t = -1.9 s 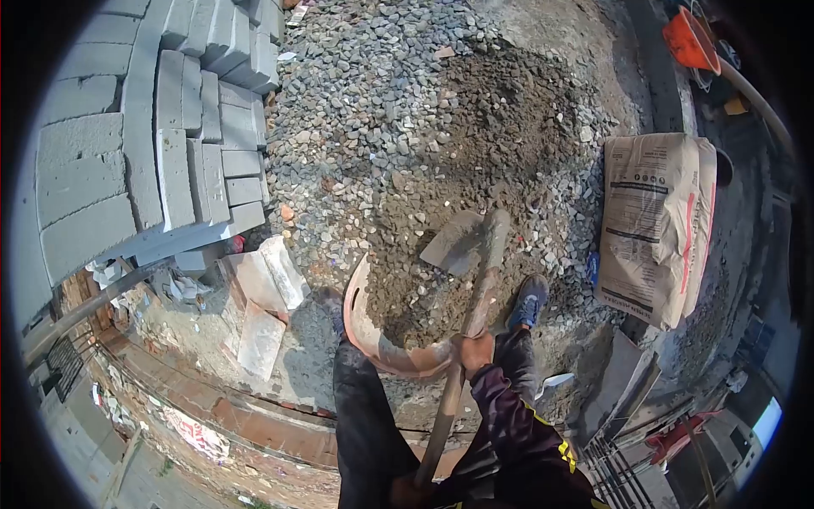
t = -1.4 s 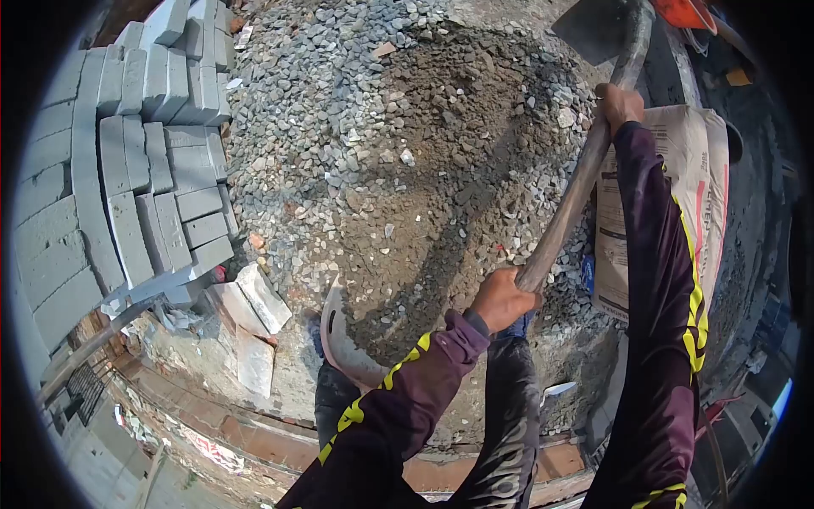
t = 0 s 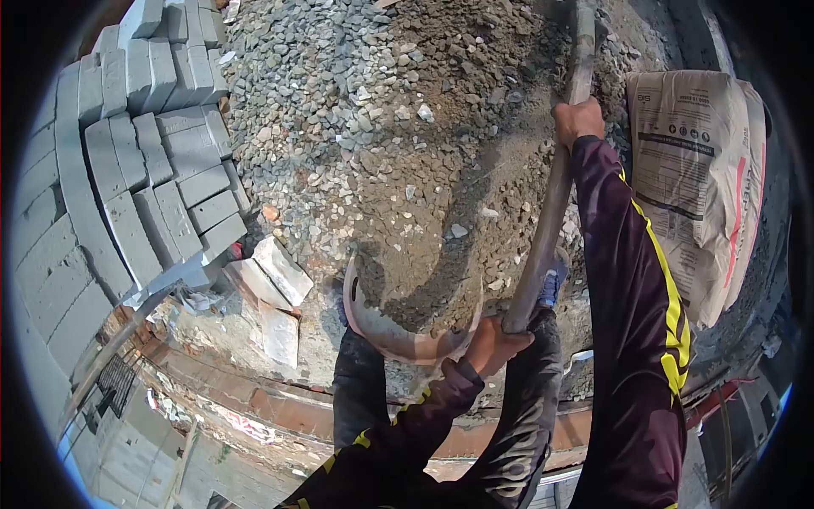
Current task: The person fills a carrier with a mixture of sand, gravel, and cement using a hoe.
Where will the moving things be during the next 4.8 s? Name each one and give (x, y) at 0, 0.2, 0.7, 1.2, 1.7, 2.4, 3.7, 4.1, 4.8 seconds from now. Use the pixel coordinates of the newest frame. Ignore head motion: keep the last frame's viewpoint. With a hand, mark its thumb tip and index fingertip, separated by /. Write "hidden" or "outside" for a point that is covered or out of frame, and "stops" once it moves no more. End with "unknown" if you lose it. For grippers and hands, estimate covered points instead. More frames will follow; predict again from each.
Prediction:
wooden-handled hoe: (575, 108) (533, 146) (437, 293) (566, 172) (601, 203) (420, 383) (409, 374) (394, 412) (508, 160)
left hand: (529, 322)/(525, 313) (487, 361)/(485, 350) (381, 471)/(377, 467) (488, 389)/(482, 373) (557, 409)/(554, 405) (337, 489)/(337, 477) (347, 473)/(342, 462) (335, 497)/(331, 487) (333, 336)/(337, 332)
right hand: (569, 100)/(586, 99) (525, 132)/(542, 126) (433, 289)/(455, 281) (545, 165)/(563, 149) (585, 189)/(599, 184) (403, 378)/(418, 367) (417, 349)/(417, 354) (396, 396)/(398, 398) (563, 168)/(527, 159)

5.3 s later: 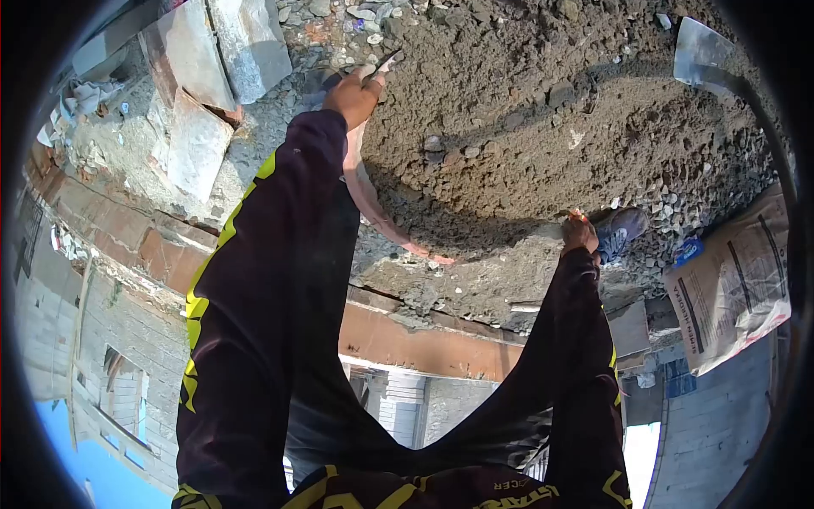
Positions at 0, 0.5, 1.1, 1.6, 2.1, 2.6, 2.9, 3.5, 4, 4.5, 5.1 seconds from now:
pink plastic scoop carrier: (452, 172) (456, 167) (438, 176) (469, 194) (493, 298) hidden outside outside outside outside (634, 440)
red and yellow snack wrapper: (576, 214) (669, 51) (667, 18) outside stops
left hand: (381, 78)/(358, 69) (386, 65)/(381, 77) (398, 53)/(379, 75) (410, 154)/(395, 168) (369, 373)/(377, 389) unknown
right hand: (584, 220)/(580, 218) (620, 229)/(604, 220) (547, 219)/(539, 222) (551, 223)/(538, 214) (598, 332)/(587, 345) unknown

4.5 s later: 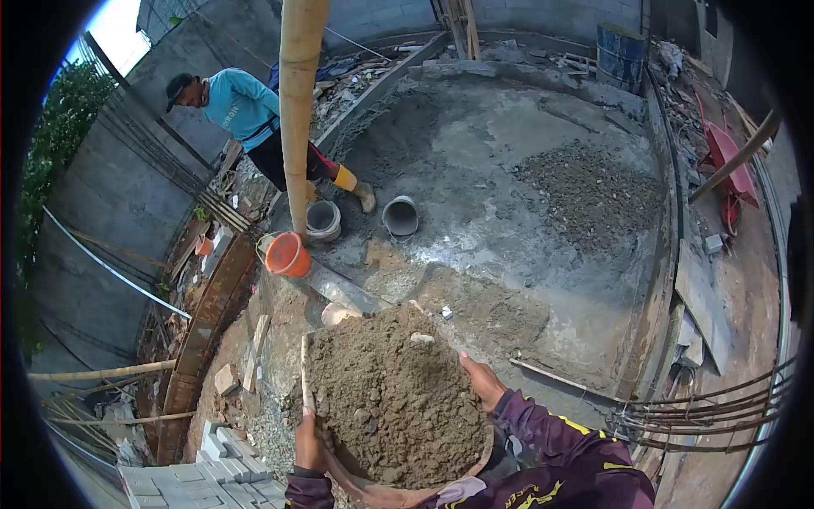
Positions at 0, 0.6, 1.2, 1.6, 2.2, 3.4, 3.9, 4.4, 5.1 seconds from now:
pink plastic scoop carrier: (394, 405) (529, 381) (375, 489) outside outside outside outside stops
left hand: (308, 410)/(325, 423) (429, 364)/(451, 372) outside outside outside outside outside (283, 500)/(280, 488) outside
right hand: (465, 353)/(468, 359) (604, 364)/(585, 379) (410, 481)/(414, 489) (324, 503)/outside outside outside (405, 488)/(411, 492) (331, 462)/(337, 459) (342, 477)/(346, 473)

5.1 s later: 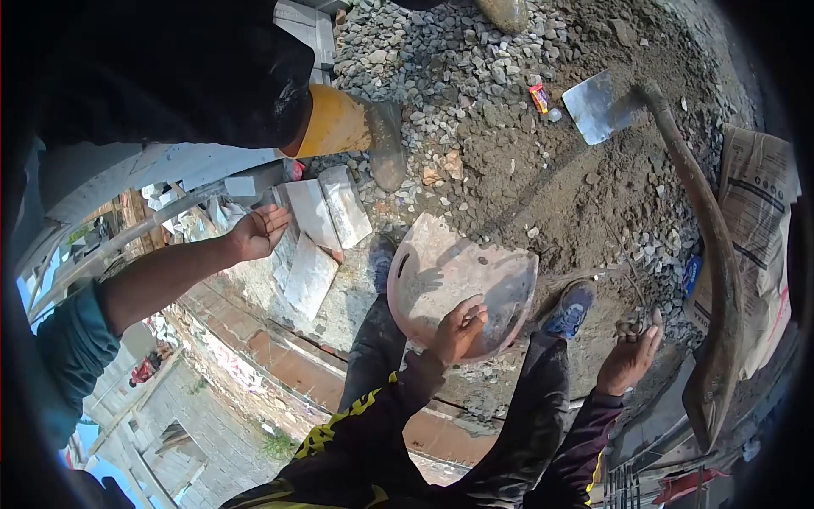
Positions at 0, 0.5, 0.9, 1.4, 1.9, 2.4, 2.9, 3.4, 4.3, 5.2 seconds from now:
wooden-handled hoe: (702, 204) (702, 204) (702, 204) (702, 204) (702, 204) (702, 204) (702, 204) (702, 204) (702, 204) (661, 206)
red and yellow snack wrapper: (539, 98) (539, 98) (539, 98) (539, 98) (569, 164) (548, 278) (489, 373) (500, 456) (165, 352) hidden
crumpled brown paper scrap: (453, 164) (452, 168) (548, 200) (605, 293) (621, 301) (532, 306) (459, 346) (494, 430) (174, 357) hidden
thin dry twig: (626, 282) (574, 308) (585, 280) (576, 299) (568, 316) (559, 333) (504, 330) (516, 439) hidden hidden
left hand: (484, 316)/(480, 299) (471, 191)/(462, 183) (540, 284)/(546, 257) (544, 119)/(536, 103) (574, 174)/(564, 166) (533, 291)/(540, 300) (472, 364)/(460, 349) (496, 464)/(475, 436) (146, 361)/(168, 358) (619, 442)/(602, 373)
right hand: (644, 321)/(646, 307) (575, 329)/(578, 319) (585, 307)/(575, 297) (603, 317)/(601, 308) (612, 324)/(618, 311) (552, 340)/(562, 319) (560, 353)/(557, 341) (679, 421)/(675, 416) (535, 491)/(553, 473) (635, 211)/(635, 217)

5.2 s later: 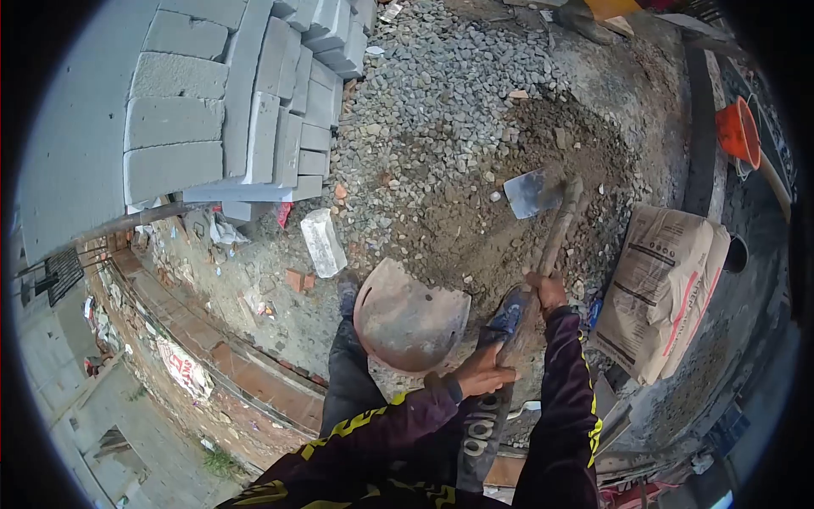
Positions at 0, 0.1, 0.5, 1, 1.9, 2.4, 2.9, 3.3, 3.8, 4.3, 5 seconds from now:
wooden-handled hoe: (547, 267) (539, 265) (538, 256) (540, 132) (445, 250) (504, 195) (488, 137) (421, 207) (404, 296) (446, 292) (549, 150)
left hand: (517, 377)/(506, 350) (477, 390)/(472, 377) (444, 370)/(442, 352) (511, 240)/(505, 238) (419, 389)/(416, 394) (442, 340)/(440, 331) (464, 251)/(462, 253) (408, 323)/(408, 326) (382, 402)/(381, 407) (408, 440)/(410, 435) (532, 270)/(529, 262)
right hand: (529, 270)/(532, 273) (520, 272)/(525, 276) (510, 250)/(514, 254) (519, 98)/(534, 98) (432, 259)/(448, 247) (466, 199)/(480, 189) (453, 109)/(464, 113) (402, 191)/(422, 178) (393, 287)/(407, 273) (418, 302)/(430, 291) (527, 132)/(532, 136)

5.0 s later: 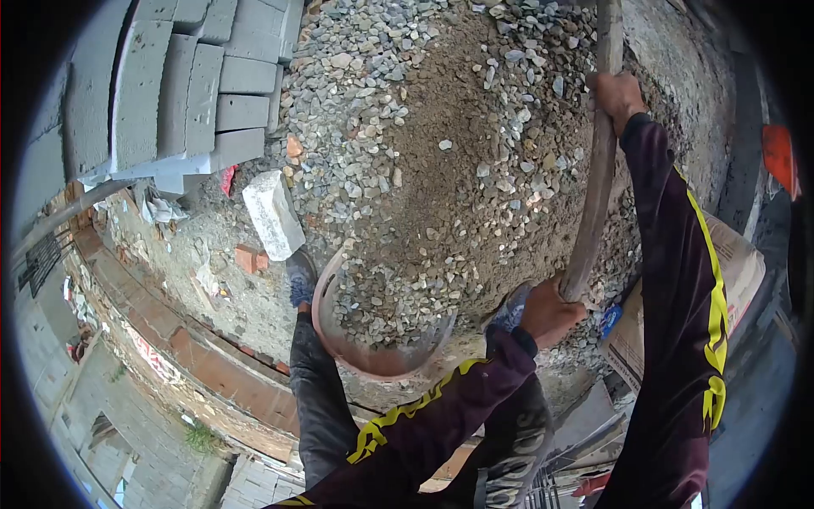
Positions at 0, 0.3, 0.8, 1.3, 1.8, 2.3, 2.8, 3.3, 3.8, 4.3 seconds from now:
wooden-handled hoe: (608, 115) (548, 193) (589, 158) (601, 229) (457, 335) (448, 267) (399, 101) (403, 193) (394, 328) (379, 371)
left hand: (577, 307)/(571, 289) (471, 401)/(464, 390) (479, 386)/(474, 374) (499, 404)/(488, 393) (359, 474)/(358, 462) (357, 458)/(354, 439) (392, 285)/(379, 267) (420, 396)/(411, 379) (325, 478)/(321, 464) (281, 489)/(274, 476)
right hand: (589, 80)/(592, 88) (527, 198)/(549, 194) (545, 184)/(561, 184) (589, 209)/(591, 217) (457, 321)/(461, 323) (406, 294)/(416, 287) (401, 50)/(409, 58) (398, 179)/(408, 184) (396, 317)/(401, 321) (366, 363)/(367, 364)

